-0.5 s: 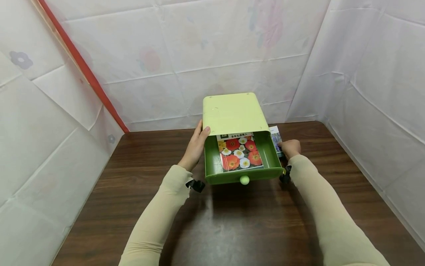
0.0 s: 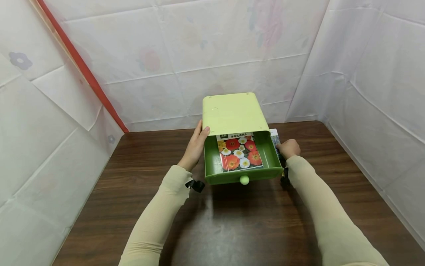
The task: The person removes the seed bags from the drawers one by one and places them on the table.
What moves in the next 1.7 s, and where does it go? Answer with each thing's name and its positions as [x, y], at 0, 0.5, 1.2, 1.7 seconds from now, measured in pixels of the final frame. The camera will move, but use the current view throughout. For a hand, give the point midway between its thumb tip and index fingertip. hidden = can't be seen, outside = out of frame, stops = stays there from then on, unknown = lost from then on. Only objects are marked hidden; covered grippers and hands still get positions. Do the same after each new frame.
right hand: [274, 149] [275, 150] [276, 134] [279, 116]

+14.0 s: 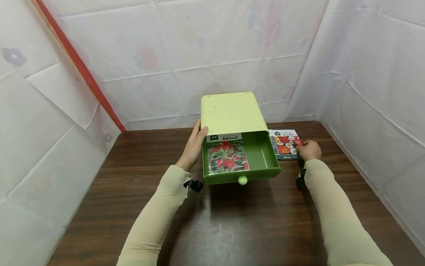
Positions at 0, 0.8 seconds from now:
right hand: [297, 146] [292, 118]

